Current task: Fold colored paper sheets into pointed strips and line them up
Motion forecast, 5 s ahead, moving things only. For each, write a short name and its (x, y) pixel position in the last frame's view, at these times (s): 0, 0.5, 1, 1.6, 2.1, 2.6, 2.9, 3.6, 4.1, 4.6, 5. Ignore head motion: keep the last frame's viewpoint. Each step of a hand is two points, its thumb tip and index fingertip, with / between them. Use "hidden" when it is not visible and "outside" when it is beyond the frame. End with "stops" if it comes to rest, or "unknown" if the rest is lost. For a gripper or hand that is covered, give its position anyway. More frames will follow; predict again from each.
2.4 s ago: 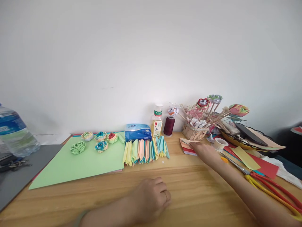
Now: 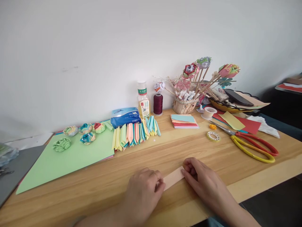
peach paper sheet: (173, 178) (173, 177) (174, 177) (171, 178) (171, 181) (171, 179) (171, 180) (168, 182) (172, 178) (163, 158) (162, 157)
left hand: (158, 183)/(161, 185) (161, 184)/(172, 182) (160, 189)/(176, 179) (162, 194)/(173, 179) (146, 206)/(157, 188) (148, 206)/(158, 189) (147, 209)/(158, 188) (140, 208)/(153, 188) (141, 200)/(151, 177) (157, 184)/(162, 170) (152, 181)/(161, 170)
right hand: (185, 169)/(185, 169) (186, 169)/(186, 171) (186, 168)/(185, 170) (181, 211)/(171, 179) (193, 214)/(181, 177) outside/(167, 188) outside/(171, 183) (181, 179)/(178, 176) (182, 175)/(178, 178) (175, 167)/(166, 162) (168, 163)/(157, 160)

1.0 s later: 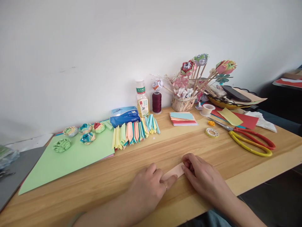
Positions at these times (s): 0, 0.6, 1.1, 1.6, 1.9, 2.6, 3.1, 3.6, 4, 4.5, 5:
peach paper sheet: (174, 173) (170, 174) (170, 176) (170, 174) (171, 175) (168, 177) (172, 174) (163, 155) (162, 154) (165, 154) (169, 155)
left hand: (161, 185)/(176, 175) (163, 190)/(173, 175) (147, 202)/(158, 185) (149, 202)/(159, 185) (148, 205)/(159, 184) (141, 204)/(154, 184) (142, 196)/(151, 174) (158, 180)/(162, 167) (153, 178)/(161, 166) (157, 179)/(164, 169) (159, 180)/(164, 170)
right hand: (186, 164)/(184, 166) (181, 205)/(171, 175) (193, 208)/(181, 172) outside/(167, 184) (187, 226)/(171, 179) (180, 174)/(178, 172) (182, 171)/(178, 174) (175, 164)/(166, 159) (168, 160)/(156, 157) (173, 159)/(167, 160) (174, 167)/(171, 170)

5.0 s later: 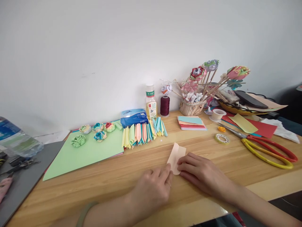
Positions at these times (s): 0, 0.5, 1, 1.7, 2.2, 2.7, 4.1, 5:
peach paper sheet: (176, 158) (175, 158) (175, 157) (175, 177) (179, 175) (179, 175) (179, 175) (169, 156)
left hand: (166, 182)/(172, 172) (166, 183)/(171, 175) (169, 182)/(174, 173) (161, 166)/(168, 162) (162, 165)/(167, 161) (163, 165)/(167, 161) (159, 162)/(169, 163) (165, 174)/(167, 173)
right hand: (181, 170)/(179, 173) (180, 166)/(181, 172) (180, 166)/(178, 170) (173, 175)/(165, 171) (174, 154)/(174, 158) (174, 161)/(173, 164) (200, 177)/(190, 179) (175, 163)/(175, 167)

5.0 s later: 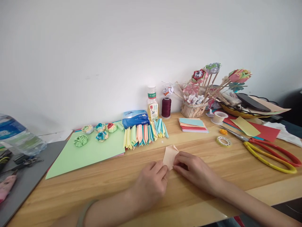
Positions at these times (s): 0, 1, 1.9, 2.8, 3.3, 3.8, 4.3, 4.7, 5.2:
peach paper sheet: (170, 158) (169, 158) (179, 169) (179, 172) (179, 173) (175, 164) stops
left hand: (166, 175)/(167, 174) (167, 176)/(170, 173) (160, 165)/(167, 163) (155, 163)/(169, 163) (156, 165)/(170, 163) (163, 167)/(165, 167) (165, 166)/(166, 168) (164, 165)/(166, 163) (164, 167)/(164, 171)
right hand: (176, 165)/(175, 169) (179, 162)/(176, 165) (175, 153)/(173, 154) (174, 160)/(171, 162) (175, 161)/(170, 162) (196, 166)/(189, 163) (187, 163)/(181, 164) (187, 165)/(186, 168) (188, 169)/(186, 172)

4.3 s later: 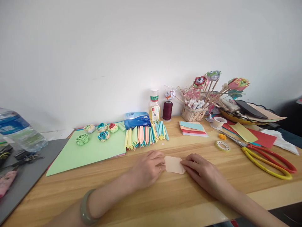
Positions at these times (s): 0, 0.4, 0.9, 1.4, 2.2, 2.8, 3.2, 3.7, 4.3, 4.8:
peach paper sheet: (174, 165) (173, 166) (174, 166) (173, 164) (173, 163) (173, 163) (173, 163) (173, 166) (168, 167) (170, 167)
left hand: (165, 167)/(166, 169) (164, 167)/(166, 164) (165, 169)/(164, 172) (161, 167)/(165, 171) (162, 165)/(164, 170) (162, 164)/(168, 164) (166, 169)/(169, 170) (157, 164)/(163, 164) (165, 167)/(162, 161) (164, 175)/(163, 170)
right hand: (186, 165)/(180, 166) (187, 168)/(185, 170) (188, 171)/(186, 175) (186, 167)/(185, 172) (185, 163)/(186, 169) (185, 164)/(181, 167) (192, 174)/(182, 170) (191, 188)/(181, 184) (178, 165)/(170, 165) (183, 168)/(179, 167)

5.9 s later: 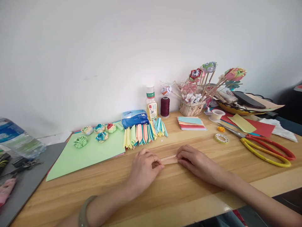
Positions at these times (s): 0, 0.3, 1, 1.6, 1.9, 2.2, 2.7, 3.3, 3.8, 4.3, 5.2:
peach paper sheet: (169, 160) (169, 160) (168, 160) (166, 160) (166, 160) (166, 161) (165, 159) (166, 160) (165, 166) (165, 162) (165, 160)
left hand: (161, 165)/(162, 166) (160, 163)/(161, 166) (166, 169)/(170, 164) (145, 173)/(167, 168) (152, 176)/(167, 168) (149, 176)/(165, 171) (151, 175)/(167, 170) (146, 174)/(165, 173) (145, 169)/(165, 173) (162, 164)/(161, 169) (155, 158)/(157, 161)
right hand: (179, 158)/(179, 163) (179, 157)/(180, 164) (179, 164)/(171, 158) (175, 188)/(163, 163) (178, 187)/(164, 163) (182, 178)/(169, 158) (173, 192)/(161, 166) (184, 171)/(171, 157) (173, 165)/(168, 165) (172, 162)/(173, 167) (173, 155)/(175, 157)

